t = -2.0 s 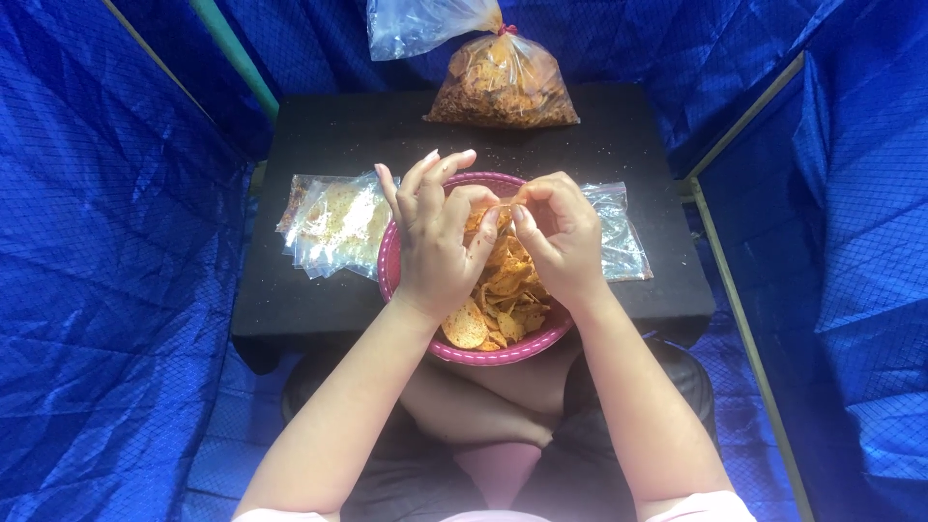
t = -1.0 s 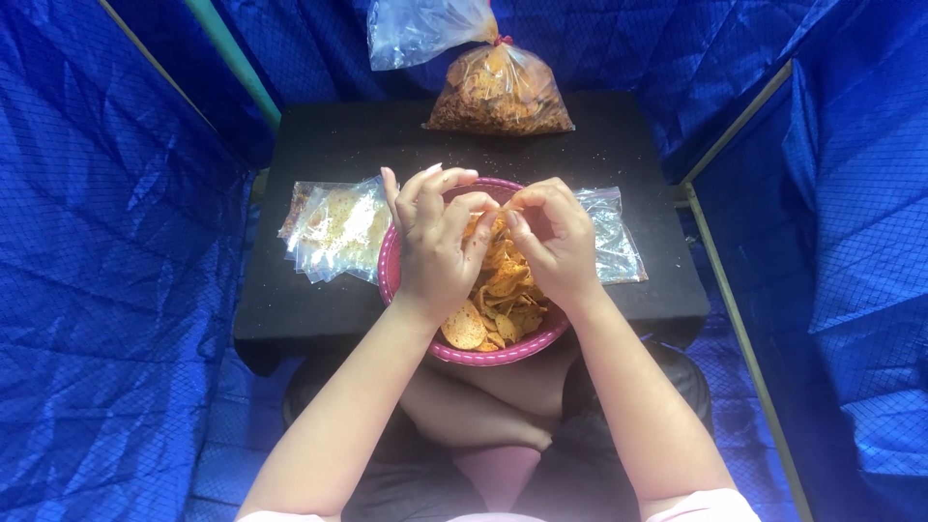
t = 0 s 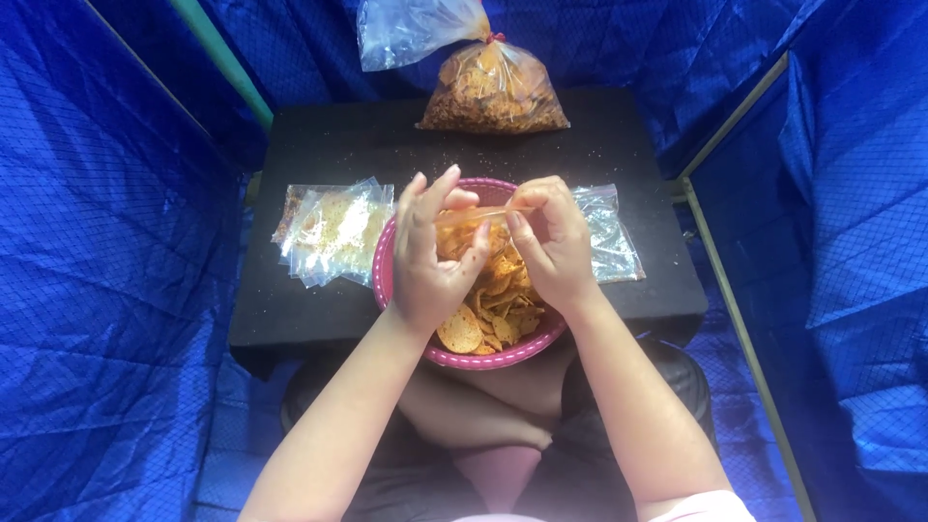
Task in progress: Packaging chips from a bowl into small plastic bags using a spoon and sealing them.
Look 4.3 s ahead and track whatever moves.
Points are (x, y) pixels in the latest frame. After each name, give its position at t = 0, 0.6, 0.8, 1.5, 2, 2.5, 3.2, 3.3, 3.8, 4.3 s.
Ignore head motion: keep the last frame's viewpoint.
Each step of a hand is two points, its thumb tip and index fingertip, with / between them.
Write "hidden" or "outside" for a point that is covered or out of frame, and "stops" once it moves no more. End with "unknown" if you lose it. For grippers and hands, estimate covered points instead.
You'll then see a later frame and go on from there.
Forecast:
left hand: (485, 224)/(458, 172) (479, 225)/(438, 168) (479, 227)/(446, 168) (485, 229)/(457, 169) (480, 232)/(451, 170) (472, 226)/(435, 168) (467, 226)/(425, 165) (478, 227)/(442, 166) (468, 221)/(454, 175) (491, 222)/(486, 221)
right hand: (512, 210)/(509, 212) (504, 218)/(504, 218) (503, 217)/(503, 220) (496, 225)/(495, 225) (499, 222)/(498, 226) (510, 210)/(509, 216) (515, 212)/(516, 216) (494, 222)/(498, 220) (515, 209)/(512, 210) (516, 214)/(507, 215)

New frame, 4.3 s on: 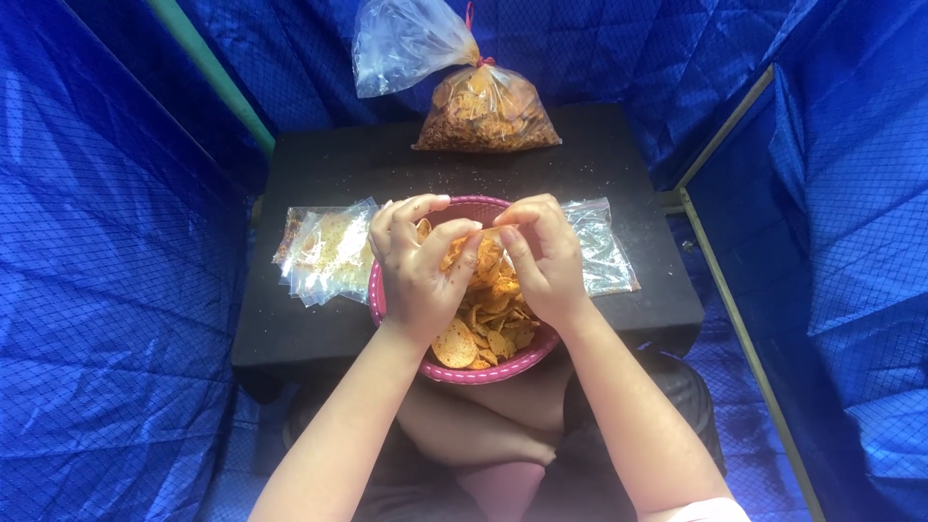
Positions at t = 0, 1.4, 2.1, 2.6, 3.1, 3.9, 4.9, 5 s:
left hand: (483, 233)/(478, 232) (486, 240)/(477, 239) (492, 243)/(481, 241) (483, 243)/(473, 245) (485, 247)/(476, 246) stops
right hand: (507, 225)/(499, 226) (495, 236)/(497, 237) (504, 235)/(501, 240) (502, 238)/(502, 243) (497, 241)/(496, 244) stops

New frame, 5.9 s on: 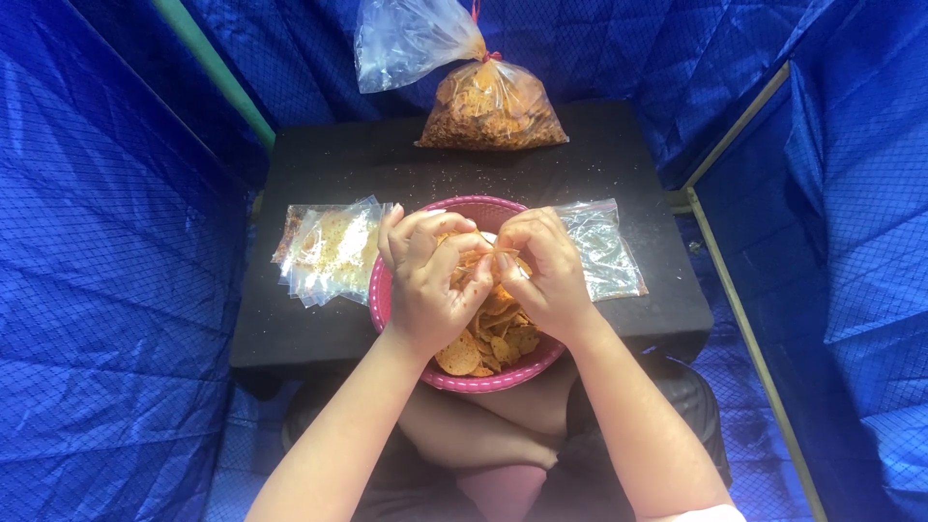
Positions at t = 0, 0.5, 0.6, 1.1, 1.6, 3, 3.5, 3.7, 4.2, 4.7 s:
left hand: (491, 255)/(486, 252) (491, 255)/(483, 256) (491, 257)/(483, 258) (492, 258)/(485, 257) (484, 252)/(474, 254) (465, 253)/(436, 200) (451, 249)/(419, 199) (453, 247)/(414, 198) (461, 245)/(425, 222) (461, 241)/(429, 206)
right hand: (498, 248)/(500, 253) (498, 249)/(499, 251) (496, 251)/(497, 253) (497, 249)/(498, 251) (507, 245)/(504, 249) (499, 247)/(503, 244) (505, 240)/(506, 240) stops

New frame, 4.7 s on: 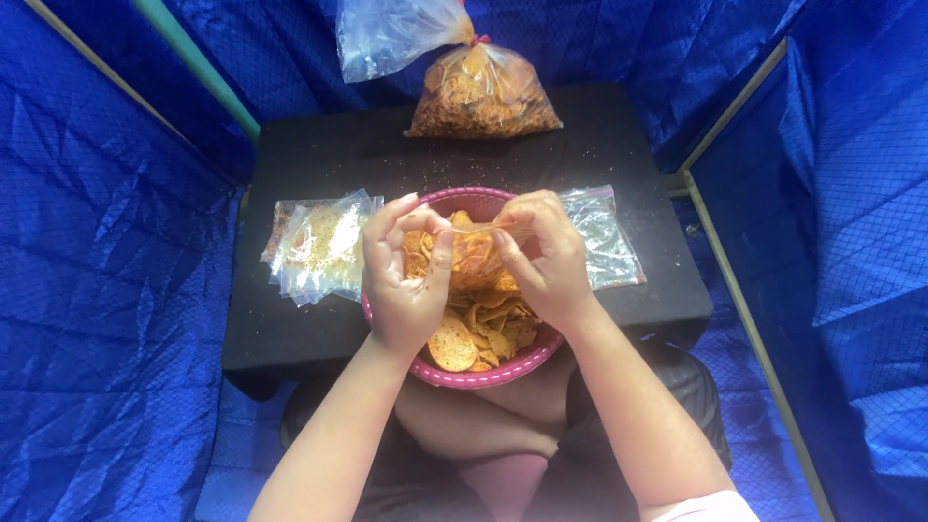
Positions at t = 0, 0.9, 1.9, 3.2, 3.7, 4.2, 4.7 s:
left hand: (448, 235)/(414, 200) (454, 241)/(428, 235) (466, 250)/(428, 245) (466, 249)/(428, 233) (474, 250)/(450, 247) (457, 242)/(429, 266) (475, 246)/(469, 227)
right hand: (498, 227)/(499, 228) (492, 230)/(496, 230) (490, 233)/(494, 233) (484, 240)/(488, 235) stops

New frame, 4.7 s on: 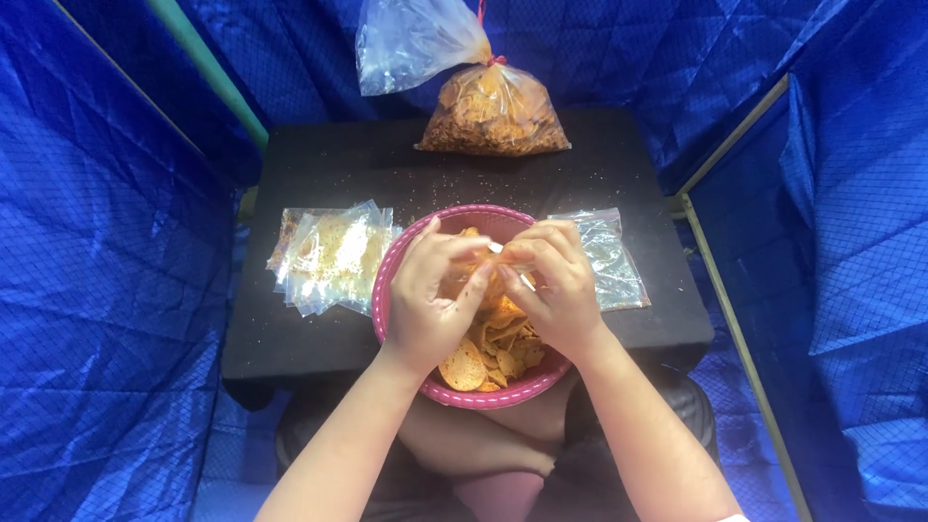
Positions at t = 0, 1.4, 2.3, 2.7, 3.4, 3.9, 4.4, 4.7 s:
small zip bag filled with chips: (487, 284) (468, 272) (481, 272) (448, 264) (509, 271) (516, 257) (514, 275) (489, 264)
left hand: (492, 265)/(489, 245) (461, 241)/(450, 248) (473, 254)/(461, 251) (386, 230)/(380, 259) (445, 273)/(447, 239) (491, 309)/(477, 262) (508, 311)/(498, 270) (508, 317)/(465, 234)
right hand: (499, 261)/(500, 256) (515, 242)/(516, 243) (527, 238)/(525, 239) (461, 309)/(477, 229) (508, 265)/(516, 186) (516, 245)/(527, 184) (519, 240)/(523, 185) (493, 229)/(498, 179)

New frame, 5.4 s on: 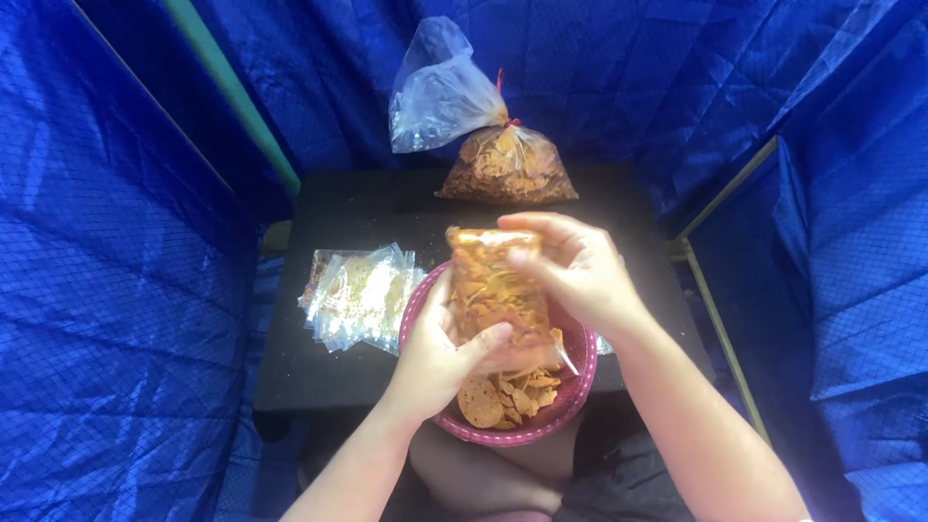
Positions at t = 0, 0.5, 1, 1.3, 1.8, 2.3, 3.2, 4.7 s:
small zip bag filled with chips: (499, 297) (487, 274) (431, 214) (401, 197) (410, 230) stops
empty clear zip bag: (380, 300) (380, 300) (380, 300) (380, 300) (380, 300) (371, 301) (364, 326) (547, 231)
left hand: (521, 334)/(472, 256) (479, 306)/(445, 245) (420, 239)/(386, 184) (392, 220)/(355, 172) (398, 274)/(385, 241) (386, 278)/(383, 251) (381, 310)/(378, 295) (487, 293)/(484, 228)
right hand: (507, 259)/(502, 218) (488, 273)/(500, 215) (417, 230)/(433, 147) (389, 211)/(398, 140) (423, 259)/(413, 218) (454, 263)/(458, 242) (498, 305)/(491, 264) (605, 220)/(595, 210)

